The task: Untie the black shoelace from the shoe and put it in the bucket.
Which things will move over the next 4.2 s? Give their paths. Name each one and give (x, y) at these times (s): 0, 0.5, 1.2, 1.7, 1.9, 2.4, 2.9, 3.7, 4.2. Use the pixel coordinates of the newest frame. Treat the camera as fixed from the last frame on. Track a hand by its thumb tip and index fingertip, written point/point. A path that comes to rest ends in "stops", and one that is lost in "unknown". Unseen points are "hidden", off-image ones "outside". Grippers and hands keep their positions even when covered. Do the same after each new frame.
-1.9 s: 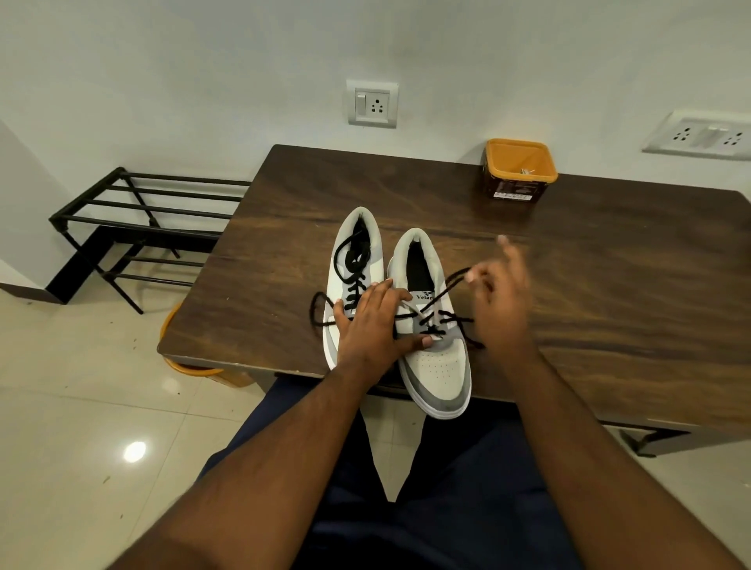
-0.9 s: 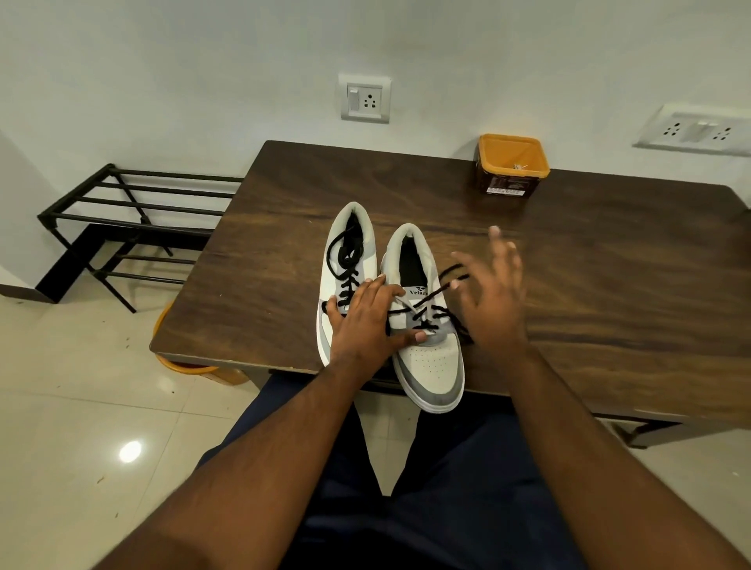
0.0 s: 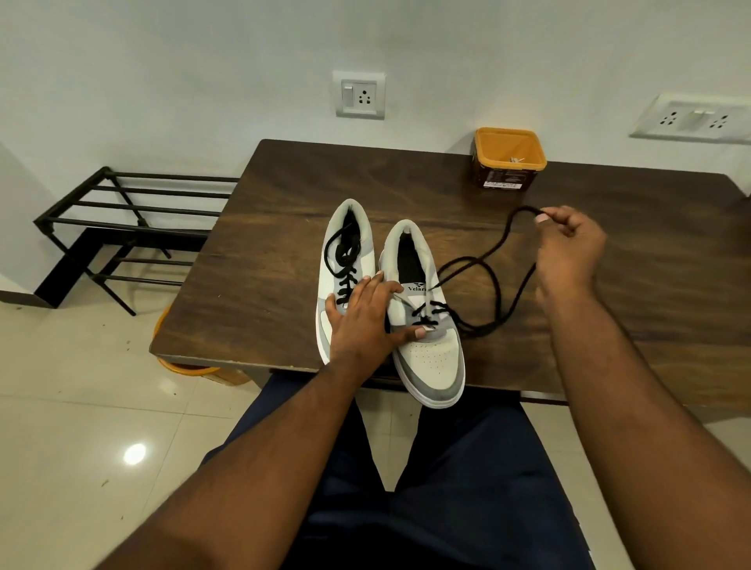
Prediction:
black shoelace: (483, 264) (481, 288) (481, 291) (480, 290) (479, 289) (473, 290) (449, 297) (438, 298) (452, 298)
left hand: (425, 326)/(400, 289) (422, 317)/(402, 289) (410, 311)/(417, 312) (427, 297)/(417, 304) (421, 290)/(429, 295) (423, 295)/(417, 299) (362, 273)/(364, 271) (383, 264)/(387, 264) (426, 298)/(421, 298)
right hand: (536, 218)/(536, 210) (434, 316)/(437, 293) (393, 341)/(445, 293) stops

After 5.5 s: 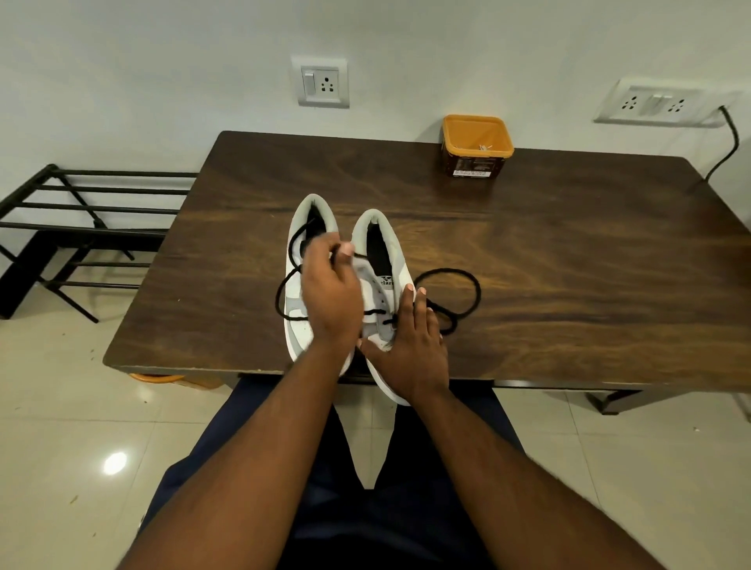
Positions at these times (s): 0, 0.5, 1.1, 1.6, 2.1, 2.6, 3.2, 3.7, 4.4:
black shoelace: (385, 303) (397, 307) (400, 307) (400, 307) (395, 307) (390, 312) (396, 323) (396, 317) (401, 316)
left hand: (340, 243)/(341, 242) (375, 310)/(389, 266) (402, 337)/(400, 264) (392, 334)/(396, 269) (394, 336)/(396, 270) (393, 340)/(397, 274) (391, 337)/(397, 274) (393, 341)/(396, 275) (383, 333)/(392, 275)
right hand: (359, 338)/(411, 286) (394, 321)/(425, 290) (405, 315)/(400, 311) (406, 316)/(397, 305) (404, 306)/(401, 312) (392, 312)/(395, 320) (393, 332)/(399, 346) (395, 309)/(408, 328) (392, 305)/(415, 329)

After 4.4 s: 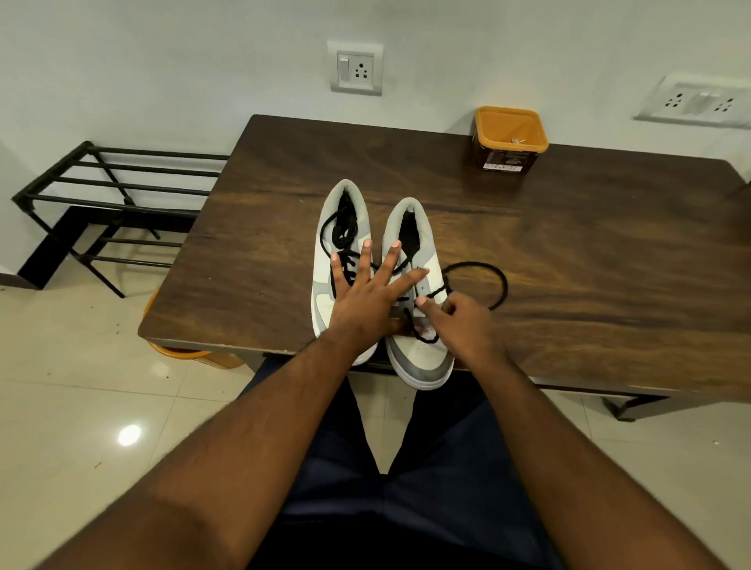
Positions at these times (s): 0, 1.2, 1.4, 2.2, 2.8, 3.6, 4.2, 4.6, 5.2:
black shoelace: (429, 306) (439, 306) (442, 305) (443, 305) (444, 305) (443, 302) (451, 302) (444, 298) (442, 300)
left hand: (409, 322)/(422, 265) (419, 328)/(419, 264) (418, 329)/(422, 266) (420, 329)/(421, 266) (422, 329)/(419, 267) (422, 329)/(419, 267) (422, 328)/(418, 262) (421, 327)/(410, 275) (422, 324)/(405, 280)
right hand: (422, 295)/(442, 320) (440, 302)/(444, 310) (449, 297)/(448, 306) (450, 299)/(447, 305) (446, 305)/(441, 293) (441, 305)/(438, 301) (464, 288)/(467, 272) (448, 297)/(443, 303) (434, 304)/(433, 298)

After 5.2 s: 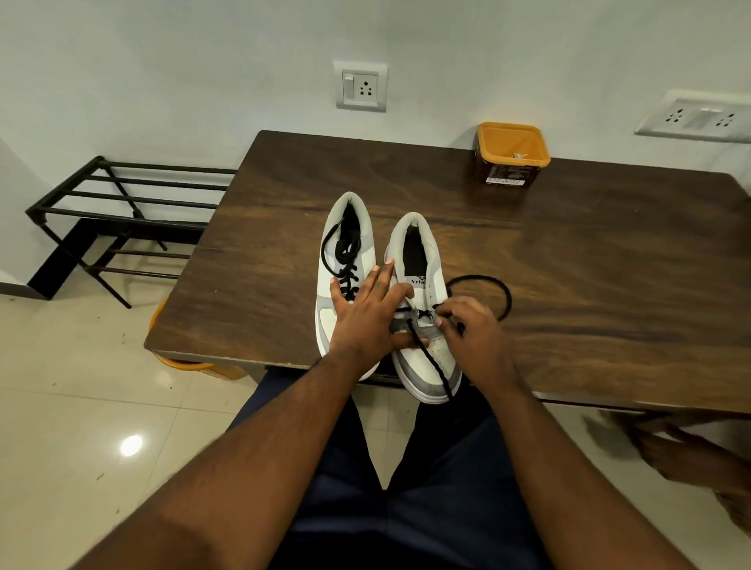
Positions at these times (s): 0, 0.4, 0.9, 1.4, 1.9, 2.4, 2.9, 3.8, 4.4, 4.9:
black shoelace: (446, 314) (450, 315) (477, 324) (477, 318) (478, 318) (475, 310) (472, 313) (464, 308) (405, 317) (412, 318)
left hand: (426, 337)/(408, 294) (425, 336)/(408, 293) (426, 337)/(409, 295) (406, 306)/(397, 319) (407, 323)/(400, 333) (401, 311)/(393, 329) (401, 324)/(397, 325) (399, 316)/(407, 291) (362, 233)/(346, 253) (403, 314)/(398, 320)
right hand: (438, 318)/(437, 311) (448, 317)/(445, 320) (514, 323)/(511, 318) (412, 323)/(436, 292) (403, 327)/(457, 288) (392, 326)/(446, 287) (397, 328)/(448, 288) (399, 324)/(449, 287) (391, 327)/(449, 288) (400, 325)/(450, 289)

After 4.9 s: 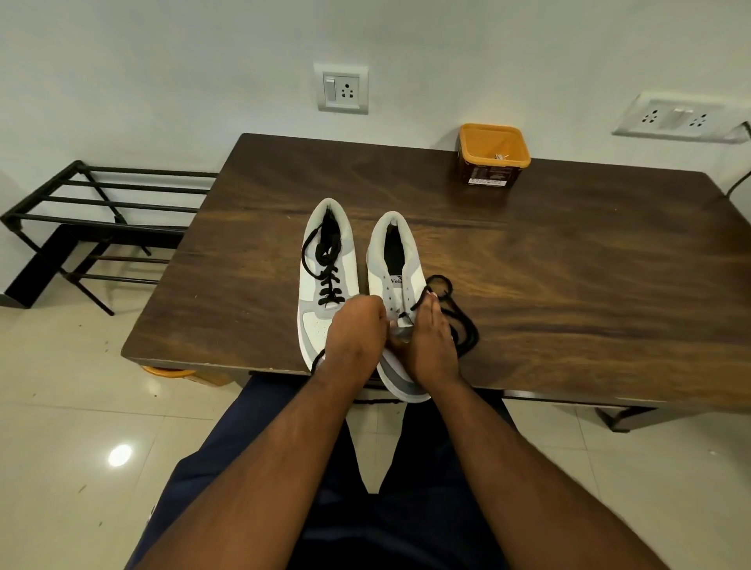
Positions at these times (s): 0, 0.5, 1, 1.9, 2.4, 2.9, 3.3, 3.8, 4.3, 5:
black shoelace: (393, 320) (360, 313) (379, 319) (384, 322) (359, 343) (380, 329) (357, 347) (379, 337) (371, 357) (393, 365)
left hand: (383, 315)/(379, 322) (340, 307)/(332, 308) (385, 315)/(383, 320) (391, 317)/(384, 322) (341, 355)/(334, 356) (382, 318)/(381, 324) (342, 360)/(340, 357) (385, 315)/(379, 322) (369, 359)/(359, 363) (410, 350)/(402, 307)
right hand: (381, 327)/(431, 290) (373, 330)/(431, 290) (381, 327)/(431, 290) (383, 327)/(431, 289) (371, 328)/(429, 290) (381, 327)/(430, 291) (372, 330)/(429, 290) (381, 326)/(429, 290) (375, 327)/(429, 288) (466, 333)/(472, 337)

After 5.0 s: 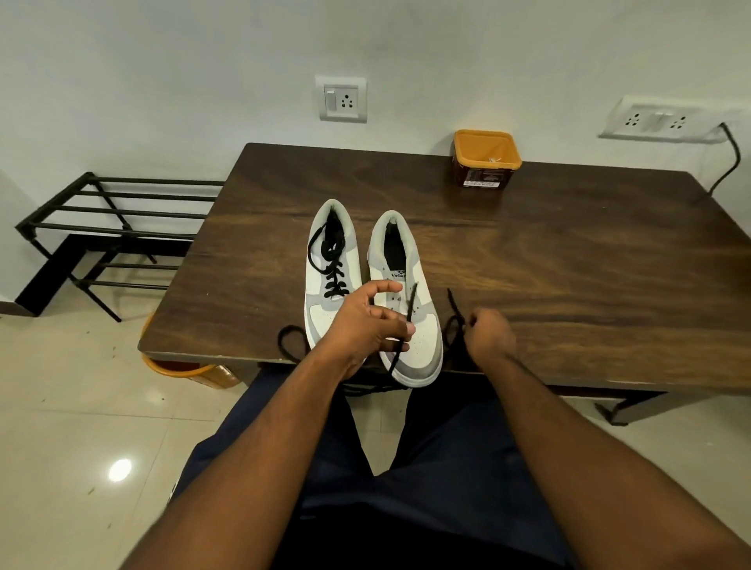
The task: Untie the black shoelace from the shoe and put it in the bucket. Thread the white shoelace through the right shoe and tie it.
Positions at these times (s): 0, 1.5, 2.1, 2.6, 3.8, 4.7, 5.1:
black shoelace: (397, 353) (350, 181) (269, 48) (66, 117) (160, 318) hidden hidden
left hand: (413, 334)/(404, 295) (311, 14)/outside (313, 160)/(318, 158) (162, 123)/(117, 91) (133, 299)/(145, 292) (328, 163)/(332, 149) (458, 202)/(445, 165)
right hand: (465, 323)/(471, 328) (386, 306)/(380, 336) (259, 19)/(265, 41) (35, 61)/(44, 80) (154, 278)/(155, 274) (348, 148)/(345, 143) (474, 172)/(469, 148)

